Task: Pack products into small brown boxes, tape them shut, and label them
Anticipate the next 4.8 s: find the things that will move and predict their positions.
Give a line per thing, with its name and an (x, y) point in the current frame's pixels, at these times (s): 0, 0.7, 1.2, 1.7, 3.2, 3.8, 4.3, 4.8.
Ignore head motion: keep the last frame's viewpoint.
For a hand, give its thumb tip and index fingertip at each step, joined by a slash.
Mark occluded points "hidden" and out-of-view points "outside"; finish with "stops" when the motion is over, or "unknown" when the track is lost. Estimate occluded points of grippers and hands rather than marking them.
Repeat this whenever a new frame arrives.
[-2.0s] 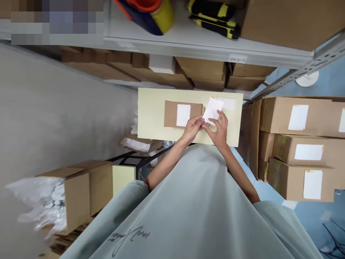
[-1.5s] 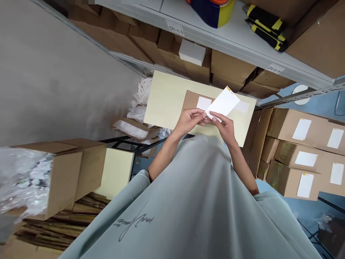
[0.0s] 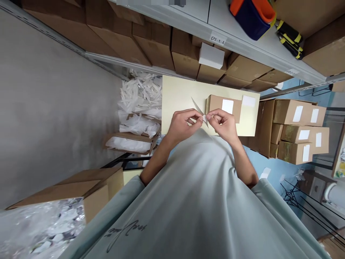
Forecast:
white label with yellow corner mark: (200, 111) (220, 122) (226, 119) (232, 112) (226, 108) stops
right hand: (205, 114)/(207, 119) (226, 117)/(228, 122) (231, 119)/(229, 122) (225, 128)/(221, 130) (231, 109)/(230, 111) (231, 110)/(230, 113) (230, 110)/(230, 113) (227, 111)/(229, 113)

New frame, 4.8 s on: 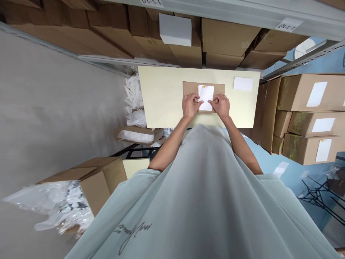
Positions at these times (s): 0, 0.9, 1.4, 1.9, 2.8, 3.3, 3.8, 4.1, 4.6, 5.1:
white label with yellow corner mark: (206, 98) (205, 97) (206, 97) (203, 98) (203, 96) (248, 97) (309, 98) outside stops
small taped brown box: (204, 97) (204, 97) (204, 97) (204, 97) (202, 100) (214, 122) (233, 122) (331, 110) outside outside
left hand: (202, 102)/(200, 100) (207, 101)/(206, 88) (205, 103)/(204, 91) (202, 105)/(205, 93) (191, 113)/(185, 98) (199, 116)/(200, 111) (217, 113)/(213, 109) (294, 110)/(288, 95) (309, 112)/(318, 99) (284, 123)/(296, 118)
right hand: (208, 99)/(212, 102) (207, 98)/(208, 87) (208, 98)/(211, 88) (204, 101)/(207, 89) (217, 114)/(222, 109) (228, 129)/(229, 128) (247, 127)/(244, 126) (328, 124)/(328, 118) (337, 115)/(335, 110) (336, 124)/(338, 116)

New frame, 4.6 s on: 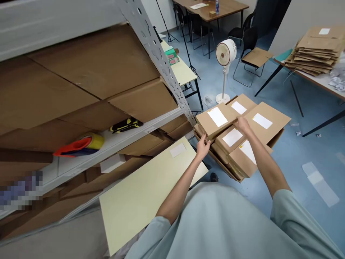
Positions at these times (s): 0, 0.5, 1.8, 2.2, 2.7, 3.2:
left hand: (212, 139)/(209, 129) (199, 161)/(202, 153) outside unknown
right hand: (235, 122)/(233, 121) (228, 134)/(229, 127) outside unknown

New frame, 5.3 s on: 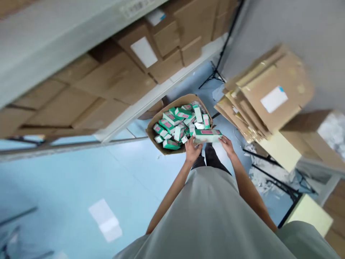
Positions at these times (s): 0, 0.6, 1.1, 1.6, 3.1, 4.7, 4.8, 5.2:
green and pink product box: (208, 135) (296, 200) outside outside outside outside outside outside
left hand: (201, 144)/(195, 137) (274, 196)/(272, 168) outside/(308, 244) outside outside outside outside outside
right hand: (218, 138)/(217, 137) (313, 231)/(320, 222) outside outside outside outside outside outside

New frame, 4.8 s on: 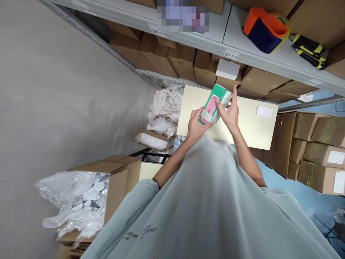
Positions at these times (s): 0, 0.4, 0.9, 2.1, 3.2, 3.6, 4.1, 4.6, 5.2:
green and pink product box: (215, 105) (215, 112) (213, 107) (217, 113) (217, 114) (220, 116) (219, 113) (222, 116) (217, 126)
left hand: (214, 122)/(205, 107) (205, 127)/(205, 121) (210, 124)/(202, 116) (214, 130)/(208, 118) (214, 130)/(207, 120) (215, 133)/(213, 125) (216, 130)/(210, 120) (210, 121)/(209, 124) (201, 115)/(204, 118)
right hand: (212, 105)/(224, 85) (220, 102)/(223, 91) (217, 101)/(222, 89) (222, 105)/(229, 93) (222, 110)/(230, 95) (225, 111)/(229, 95) (223, 112)/(230, 94) (223, 117)/(233, 100) (218, 142)/(219, 132)

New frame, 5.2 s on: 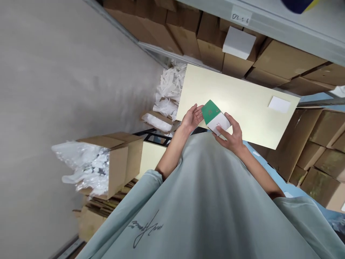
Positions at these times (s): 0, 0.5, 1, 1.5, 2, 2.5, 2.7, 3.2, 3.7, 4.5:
green and pink product box: (215, 117) (197, 110) (192, 90) (190, 84) (192, 82) stops
folding brown carton with white and blue sticker: hidden (106, 232) (106, 232) (106, 232) (106, 232) (106, 232) (106, 232) (106, 232) (105, 244) (161, 154)
left hand: (198, 103)/(202, 107) (182, 120)/(182, 121) (179, 100)/(178, 101) (175, 100)/(176, 101) (152, 135)/(153, 135) (123, 207)/(124, 208) (125, 229)/(126, 231) (130, 243)/(129, 246) outside/(120, 256) (147, 187)/(147, 182)
right hand: (211, 136)/(214, 125) (199, 105)/(200, 99) (188, 76)/(193, 76) (186, 78)/(192, 68) (148, 125)/(148, 119) (113, 207)/(117, 199) (112, 238)/(118, 226) (121, 249)/(131, 237) outside (202, 189)/(208, 175)

